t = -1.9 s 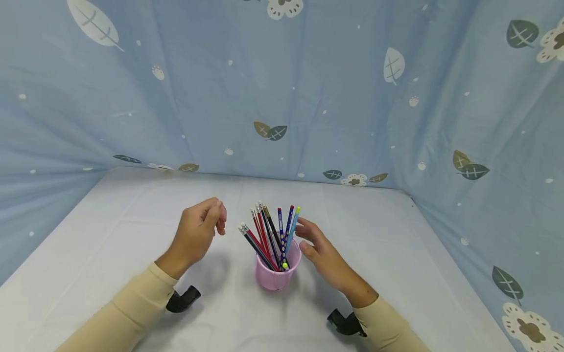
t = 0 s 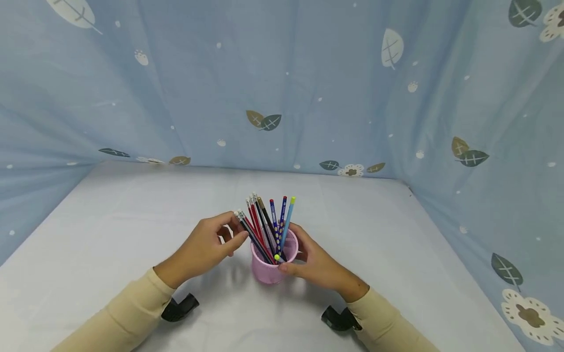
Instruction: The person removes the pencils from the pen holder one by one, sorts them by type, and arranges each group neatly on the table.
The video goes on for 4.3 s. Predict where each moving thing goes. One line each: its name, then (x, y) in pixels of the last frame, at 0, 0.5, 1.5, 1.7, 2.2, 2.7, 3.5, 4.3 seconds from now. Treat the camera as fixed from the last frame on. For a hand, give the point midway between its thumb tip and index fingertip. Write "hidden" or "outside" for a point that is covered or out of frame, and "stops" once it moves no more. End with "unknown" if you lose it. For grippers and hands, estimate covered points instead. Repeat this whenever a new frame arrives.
dark blue pencil with white eraser: (256, 242) (255, 242) (256, 242) (255, 241) (254, 243) (254, 243) (252, 236) (229, 214)
left hand: (242, 238) (242, 237) (250, 239) (249, 239) (253, 241) (253, 243) (247, 231) (221, 202)

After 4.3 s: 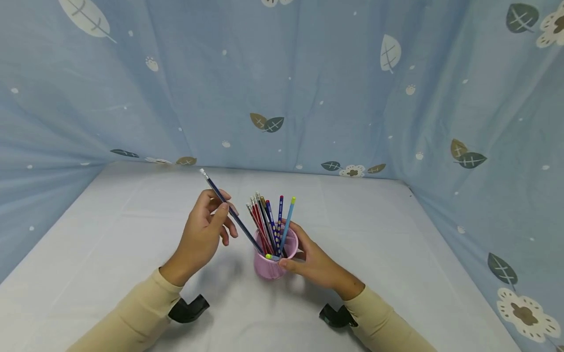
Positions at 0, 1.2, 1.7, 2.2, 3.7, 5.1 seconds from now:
dark blue pencil with white eraser: (233, 212) (231, 238) (226, 249) (225, 255) stops
left hand: (226, 201) (233, 215) (231, 228) (229, 235) (236, 220) (250, 226)

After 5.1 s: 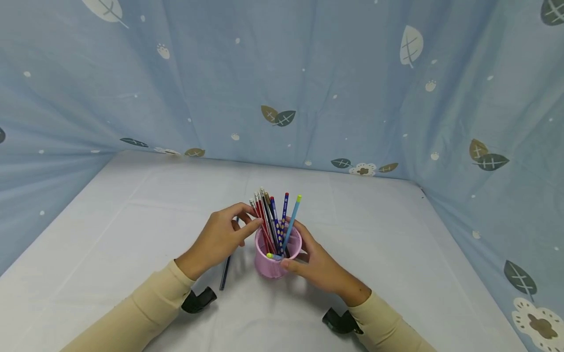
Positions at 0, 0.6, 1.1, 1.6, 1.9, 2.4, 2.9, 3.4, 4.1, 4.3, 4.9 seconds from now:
red striped pencil with white eraser: (262, 228) (263, 228) (261, 224) (234, 198) (219, 199) (226, 217) (227, 231) (227, 243) stops
left hand: (258, 221) (257, 220) (252, 212) (217, 181) (205, 173) (222, 194) (229, 208) (231, 220) (231, 227) stops

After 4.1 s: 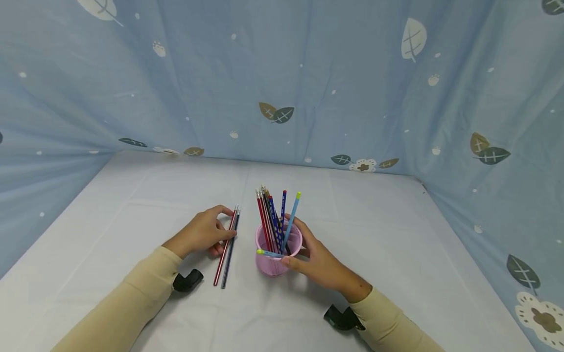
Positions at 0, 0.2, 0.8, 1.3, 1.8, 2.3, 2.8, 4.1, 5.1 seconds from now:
red striped pencil with white eraser: (226, 247) (226, 247) (225, 244) (226, 248) (221, 251) (222, 252) (219, 269) stops
left hand: (231, 225) (231, 226) (231, 227) (231, 228) (231, 228) (232, 227) (235, 213) (264, 225) (261, 221)

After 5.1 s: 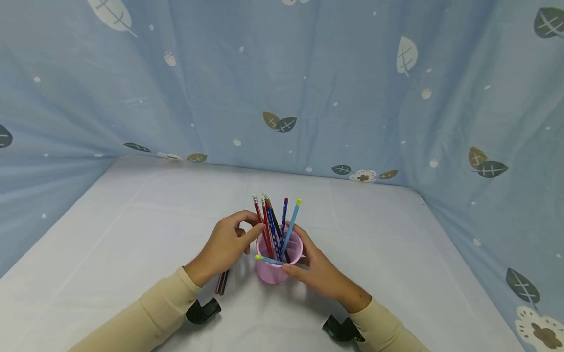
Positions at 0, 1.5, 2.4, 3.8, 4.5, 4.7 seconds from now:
red striped pencil with white eraser: (264, 230) (229, 232) (226, 249) (219, 278) stops
left hand: (262, 226) (232, 211) (229, 229) (243, 215) (266, 222) (267, 223)

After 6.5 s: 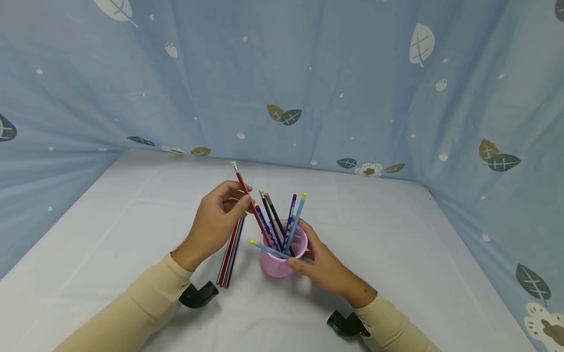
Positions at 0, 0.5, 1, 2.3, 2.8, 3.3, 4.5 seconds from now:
red striped pencil with white eraser: (253, 205) (232, 192) (232, 213) (225, 241) (225, 243) (225, 246) (223, 249)
left hand: (248, 195) (225, 178) (232, 195) (230, 221) (230, 222) (231, 225) (239, 212)

